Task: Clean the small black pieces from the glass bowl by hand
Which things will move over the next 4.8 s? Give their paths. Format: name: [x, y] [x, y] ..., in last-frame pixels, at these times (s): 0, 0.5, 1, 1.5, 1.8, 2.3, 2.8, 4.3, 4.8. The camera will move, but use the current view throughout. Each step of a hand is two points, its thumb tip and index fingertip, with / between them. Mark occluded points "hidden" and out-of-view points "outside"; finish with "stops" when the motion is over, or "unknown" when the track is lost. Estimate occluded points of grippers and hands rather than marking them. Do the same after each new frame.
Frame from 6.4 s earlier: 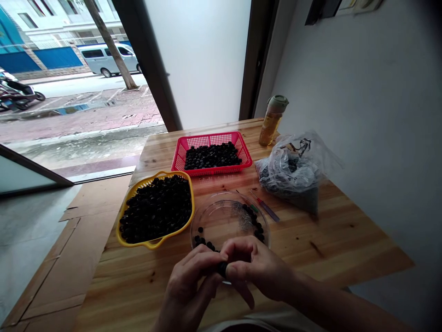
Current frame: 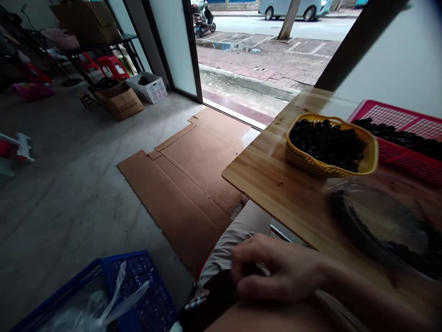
right hand: [233, 306]/[242, 304] [232, 257]/[219, 265] [412, 264]/[387, 272] [389, 220]/[380, 216] [360, 227]/[352, 217] outside outside outside outside

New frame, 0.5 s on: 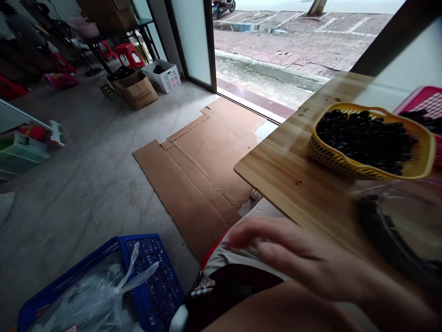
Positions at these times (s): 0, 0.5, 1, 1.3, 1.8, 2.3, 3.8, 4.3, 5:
right hand: [247, 255]/[232, 259] outside/[438, 297] outside/[433, 229] [401, 238]/[391, 226] outside outside outside outside outside

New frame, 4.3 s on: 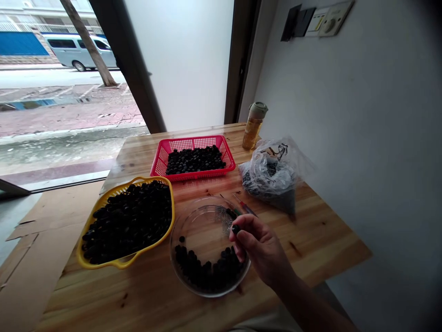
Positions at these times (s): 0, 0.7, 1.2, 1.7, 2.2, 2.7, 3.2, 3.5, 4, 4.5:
small round black piece: [235, 230] [241, 231] [223, 242] [220, 247] [218, 248] [221, 248] [218, 250] [215, 250] [208, 255] [203, 255]
small black plastic shell: hidden hidden [185, 253] [204, 249] [210, 256] [213, 251] [198, 254] [199, 255] [193, 255] [194, 255]
right hand: [239, 231]/[235, 227] [242, 232]/[240, 227] [224, 243]/[221, 238] [221, 251]/[218, 245] [220, 250]/[218, 246] [223, 250]/[221, 246] [219, 254]/[217, 247] [216, 253]/[215, 245] [209, 260]/[206, 256] [204, 258]/[200, 254]

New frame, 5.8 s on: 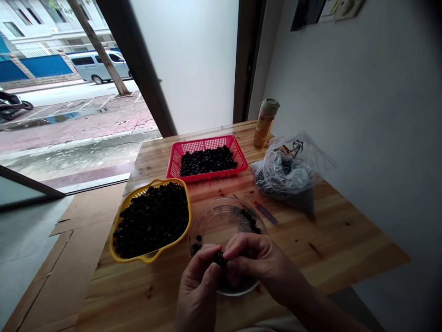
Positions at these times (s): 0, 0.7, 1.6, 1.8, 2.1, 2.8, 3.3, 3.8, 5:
small round black piece: [222, 260] [224, 265] [224, 264] [223, 263] [220, 262] [220, 270] [217, 273] [217, 278] [223, 284]
small black plastic shell: [218, 259] [219, 265] [219, 263] [218, 262] [216, 262] [215, 269] [212, 272] [212, 277] [218, 284]
left hand: [217, 264]/[217, 251] [216, 270]/[219, 263] [218, 266]/[221, 263] [217, 267]/[220, 261] [215, 267]/[217, 261] [212, 275]/[218, 267] [209, 279]/[216, 272] [207, 283]/[213, 271] [219, 290]/[231, 277]
right hand: [228, 267]/[228, 260] [226, 269]/[229, 260] [227, 268]/[229, 261] [227, 266]/[228, 260] [223, 265]/[225, 259] [223, 277]/[228, 267] [220, 279]/[225, 271] [222, 284]/[227, 275] [229, 286]/[223, 278]

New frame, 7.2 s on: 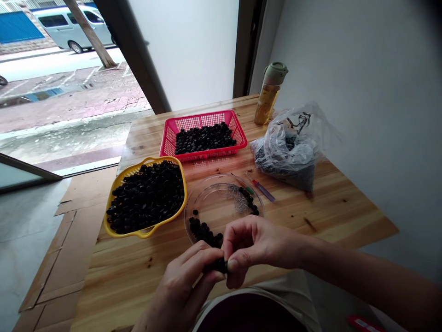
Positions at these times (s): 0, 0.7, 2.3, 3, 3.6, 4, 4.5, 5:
small round black piece: [224, 266] [223, 259] [212, 255] hidden hidden hidden hidden hidden
small black plastic shell: [219, 266] [219, 259] [208, 255] hidden hidden hidden hidden hidden
small round black piece: hidden hidden hidden hidden [251, 183] [262, 199] [239, 219] [229, 222]
left hand: [219, 266]/[230, 263] [218, 262]/[231, 255] [209, 258]/[208, 233] [168, 235]/[179, 228] [225, 212]/[229, 214] [228, 207]/[230, 216] [226, 215]/[225, 215] [227, 221]/[227, 222]
right hand: [228, 274]/[228, 262] [223, 261]/[230, 255] [213, 252]/[215, 230] [198, 215]/[195, 216] [250, 184]/[243, 177] [260, 204]/[260, 199] [237, 223]/[239, 218] [228, 229]/[230, 223]

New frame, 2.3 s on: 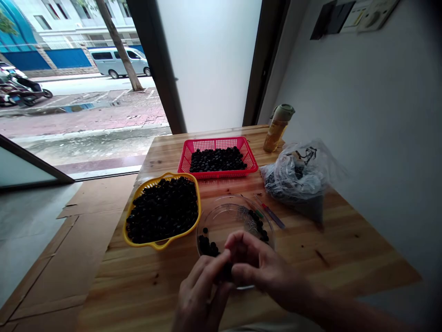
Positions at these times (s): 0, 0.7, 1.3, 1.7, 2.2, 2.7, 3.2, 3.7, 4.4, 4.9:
small round black piece: hidden hidden [266, 205] [276, 222] [253, 239] [244, 241] [246, 245] [252, 238] [243, 245] [231, 252]
small black plastic shell: hidden hidden hidden hidden hidden hidden hidden hidden [196, 232] [217, 253]
left hand: [223, 276]/[225, 249] [186, 247]/[198, 240] [236, 232]/[240, 234] [239, 228]/[240, 236] [242, 234]/[239, 234] [244, 240]/[243, 241] [238, 248]/[243, 248] [176, 216]/[181, 212] [195, 233]/[193, 223] [218, 258]/[212, 246]
right hand: [233, 267]/[232, 247] [209, 231]/[206, 232] [266, 206]/[258, 199] [275, 226]/[274, 222] [252, 243]/[252, 239] [243, 248]/[244, 242] [247, 252]/[245, 243] [253, 240]/[249, 237] [246, 247]/[240, 245] [232, 255]/[229, 254]

